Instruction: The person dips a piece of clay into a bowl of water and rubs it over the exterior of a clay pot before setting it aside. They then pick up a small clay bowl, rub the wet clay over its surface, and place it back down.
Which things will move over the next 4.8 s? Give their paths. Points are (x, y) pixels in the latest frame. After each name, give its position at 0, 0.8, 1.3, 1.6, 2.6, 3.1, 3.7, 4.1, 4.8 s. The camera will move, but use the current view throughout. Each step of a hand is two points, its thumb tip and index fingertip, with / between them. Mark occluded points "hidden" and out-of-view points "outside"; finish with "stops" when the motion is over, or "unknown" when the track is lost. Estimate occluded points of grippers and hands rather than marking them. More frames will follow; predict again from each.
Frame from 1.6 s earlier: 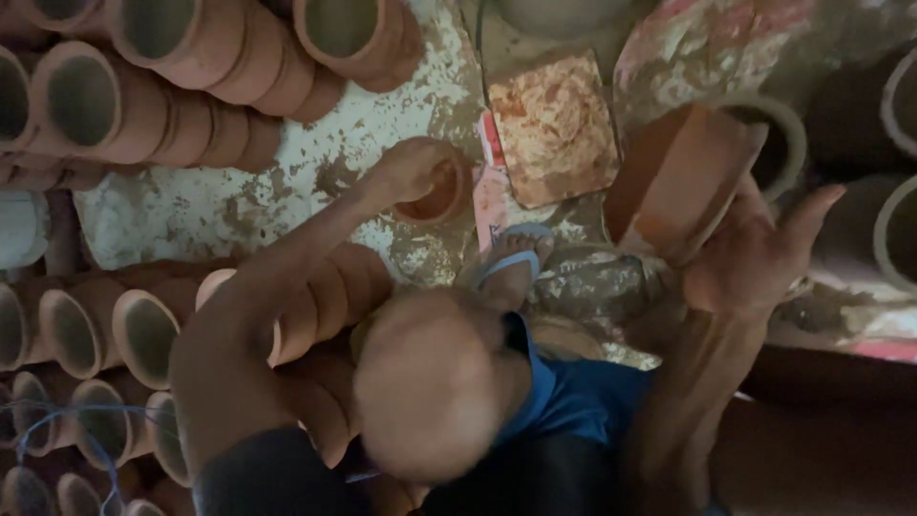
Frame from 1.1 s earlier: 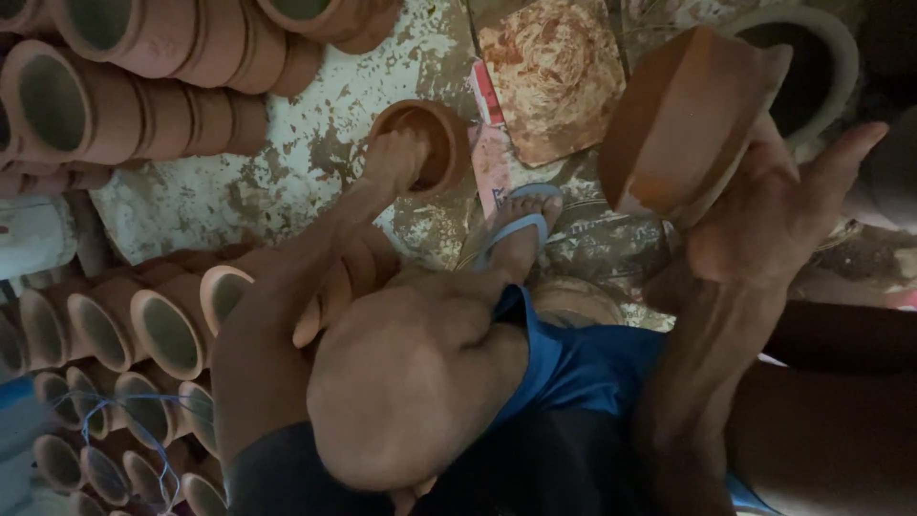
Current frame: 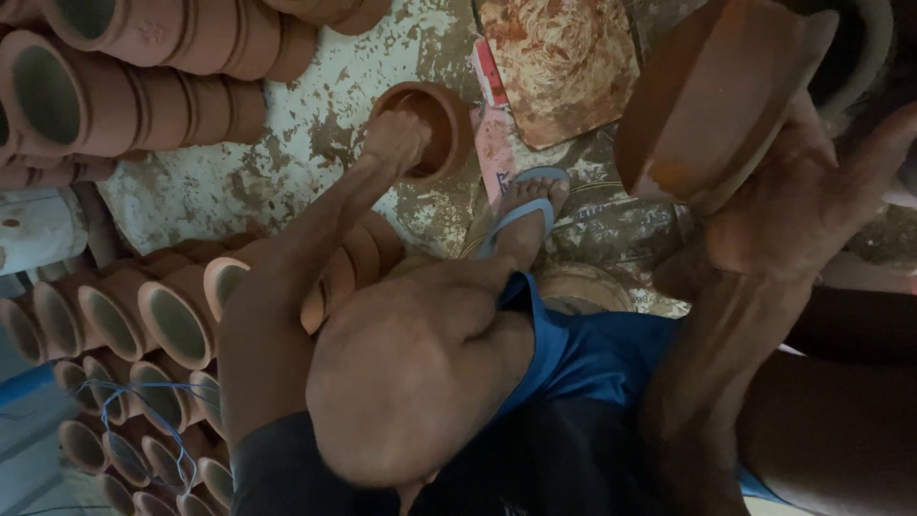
small clay bowl: (721, 100) (715, 98) (718, 98) (720, 98) (734, 92) (741, 95) (747, 90) (742, 87) (726, 90)
left hand: (408, 143)/(399, 150) (401, 144)/(397, 146) (401, 142)/(395, 147) (396, 143)/(392, 145) (414, 145)/(425, 135) (421, 155)/(418, 149) (410, 147)/(406, 141) (426, 155)/(426, 111) (411, 143)/(411, 100)
right hand: (902, 171)/(742, 49) (894, 176)/(736, 77) (882, 179)/(742, 51) (903, 167)/(756, 17) (881, 191)/(761, 54) (894, 182)/(769, 68) (899, 194)/(776, 62) outside/(762, 72) (900, 157)/(763, 40)

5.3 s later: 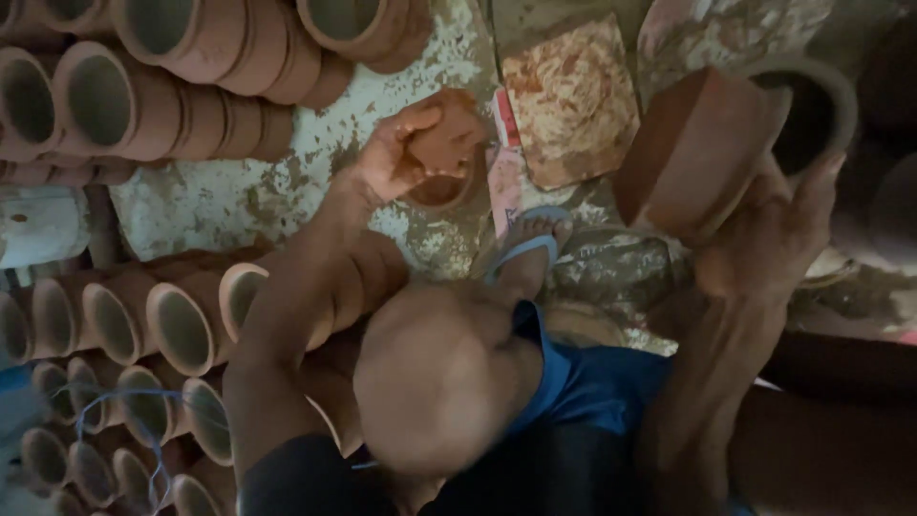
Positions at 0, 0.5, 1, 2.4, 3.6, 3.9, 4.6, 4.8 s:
small clay bowl: (699, 152) (702, 151) (688, 163) (745, 163) (756, 159) (703, 151) (724, 147) (716, 135)
wet orange piece of clay: (446, 136) (658, 182) (726, 92) (811, 97) (787, 110) (770, 75) (717, 103) (656, 230)
left hand: (433, 111)/(458, 111) (646, 201)/(683, 153) (711, 115)/(746, 62) (773, 131)/(836, 77) (741, 150)/(789, 124) (746, 109)/(796, 86) (694, 143)/(728, 118) (643, 244)/(678, 235)
right hand: (843, 173)/(717, 118) (858, 172)/(705, 119) (861, 154)/(691, 119) outside/(769, 78) outside/(752, 106) (863, 172)/(725, 119) outside/(748, 79) outside/(798, 68)

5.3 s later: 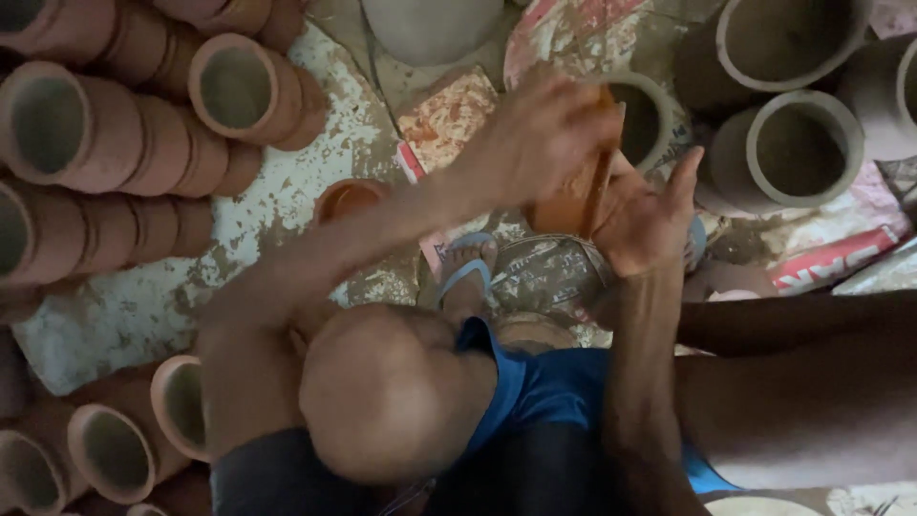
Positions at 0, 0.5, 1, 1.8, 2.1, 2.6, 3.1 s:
small clay bowl: (573, 179) (558, 170) (547, 181) (557, 177) (548, 182) (553, 162) (540, 154)
wet orange piece of clay: (596, 109) (591, 99) (567, 120) (568, 127) (557, 128) (556, 211) (544, 204)
left hand: (585, 141)/(598, 121) (588, 113)/(599, 98) (565, 170)/(597, 153) (559, 162)/(574, 141) (539, 179)/(565, 162) (546, 221)/(566, 212) (549, 227)/(562, 208)
right hand: (702, 148)/(586, 133) (670, 168)/(567, 151) (663, 158)/(561, 125) (670, 163)/(562, 165) (645, 157)/(546, 138) (668, 157)/(563, 136) (681, 142)/(575, 118)

